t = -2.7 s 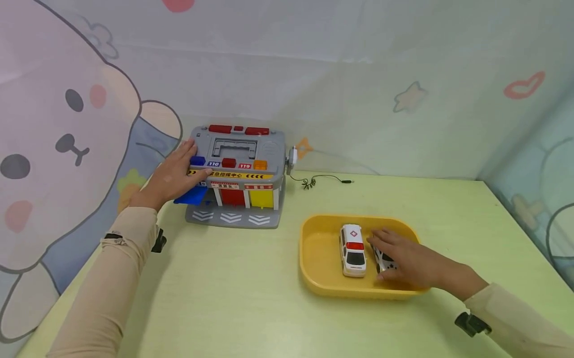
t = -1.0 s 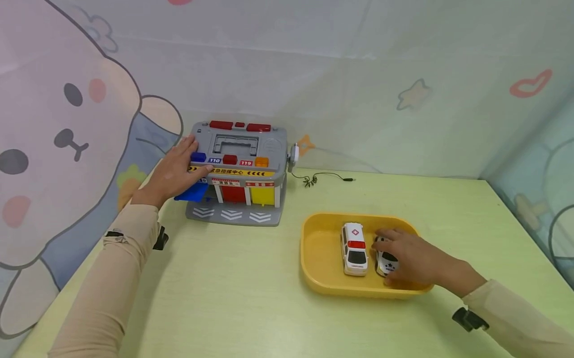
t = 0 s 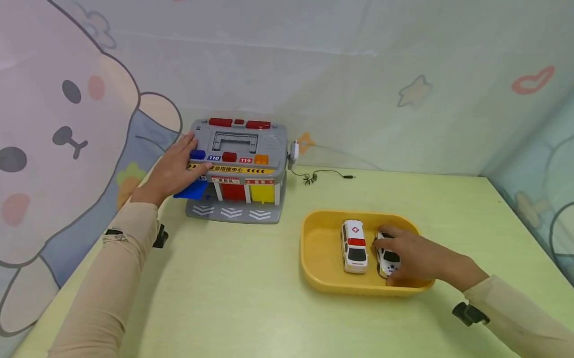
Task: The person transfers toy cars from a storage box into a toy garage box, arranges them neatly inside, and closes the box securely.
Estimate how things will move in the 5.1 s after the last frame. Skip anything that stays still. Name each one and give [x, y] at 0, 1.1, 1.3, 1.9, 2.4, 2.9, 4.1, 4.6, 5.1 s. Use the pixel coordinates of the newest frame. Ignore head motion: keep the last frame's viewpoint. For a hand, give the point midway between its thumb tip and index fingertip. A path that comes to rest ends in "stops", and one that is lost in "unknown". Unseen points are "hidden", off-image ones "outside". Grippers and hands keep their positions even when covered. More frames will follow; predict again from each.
white toy police car: [387, 255] [373, 237] [345, 234] [291, 237] [257, 235] [236, 230] [214, 222] [215, 222] [209, 217]
right hand: [369, 261] [355, 244] [330, 242] [283, 244] [251, 242] [231, 239] [211, 231] [214, 229] [210, 226]

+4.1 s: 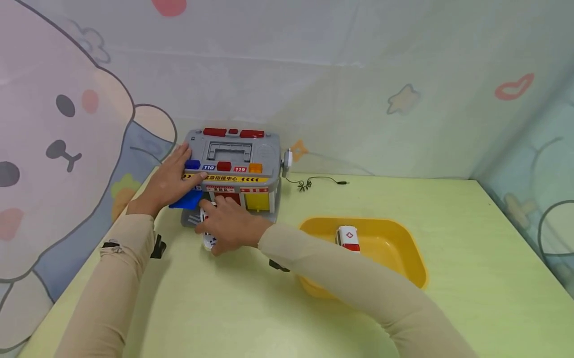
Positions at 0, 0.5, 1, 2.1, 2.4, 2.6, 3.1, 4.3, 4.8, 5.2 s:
white toy police car: [209, 231] [210, 230] [205, 226] [196, 221] [195, 220] [195, 220] [195, 212] [193, 211] hidden hidden
right hand: [206, 239] [209, 237] [206, 234] [197, 227] [197, 225] [196, 220] [196, 214] [198, 218] [199, 222] [203, 222]

